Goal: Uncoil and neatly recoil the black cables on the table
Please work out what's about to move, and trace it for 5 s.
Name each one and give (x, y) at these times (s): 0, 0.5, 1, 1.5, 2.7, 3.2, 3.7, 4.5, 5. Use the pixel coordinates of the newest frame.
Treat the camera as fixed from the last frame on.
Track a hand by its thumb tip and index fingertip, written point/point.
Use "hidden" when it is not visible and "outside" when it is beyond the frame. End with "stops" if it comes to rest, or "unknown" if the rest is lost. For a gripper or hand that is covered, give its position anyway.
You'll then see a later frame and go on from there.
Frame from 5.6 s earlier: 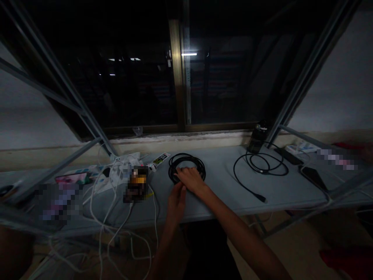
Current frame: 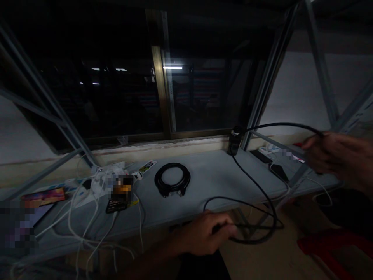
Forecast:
black cable: (262, 198) (228, 195) (231, 196) (236, 202) (173, 167) (173, 176) stops
left hand: (233, 229)/(231, 236) (196, 186)/(198, 191) (222, 205)/(223, 205) (218, 212)/(219, 208) (169, 178)/(165, 182) (166, 177)/(159, 174) (167, 178)/(165, 177) (182, 189)/(177, 200) (182, 189)/(175, 201)
right hand: (307, 137)/(292, 151) (255, 211)/(248, 217) (252, 213)/(238, 213) (241, 215)/(232, 214) (179, 171)/(184, 171) (183, 164)/(187, 170) (193, 152)/(194, 159) unknown

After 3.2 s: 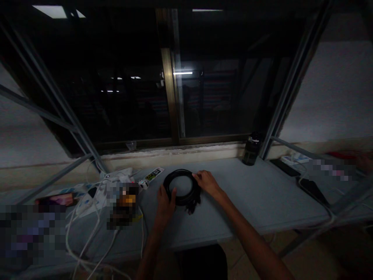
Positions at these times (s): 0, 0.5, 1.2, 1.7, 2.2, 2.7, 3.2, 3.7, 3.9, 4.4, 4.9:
left hand: (174, 189)/(167, 184) (174, 191)/(173, 189) (192, 207)/(185, 220) (192, 207)/(183, 220) stops
right hand: (193, 174)/(198, 181) (204, 160)/(205, 168) unknown

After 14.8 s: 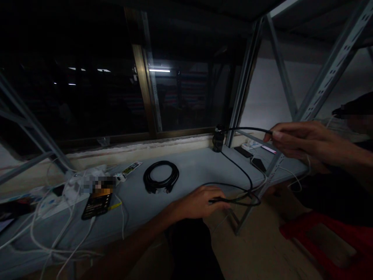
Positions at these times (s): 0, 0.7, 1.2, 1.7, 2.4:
black cable: (242, 179) (216, 198) (208, 208) (205, 211) (216, 215)
left hand: (229, 207)/(225, 209) (195, 193)/(194, 193) (198, 215)/(196, 215) (186, 222)/(187, 226) (217, 248)/(214, 244)
right hand: (302, 135)/(294, 141) (242, 219)/(225, 219) (219, 213)/(216, 218) (227, 209)/(231, 224) (234, 207)/(232, 221)

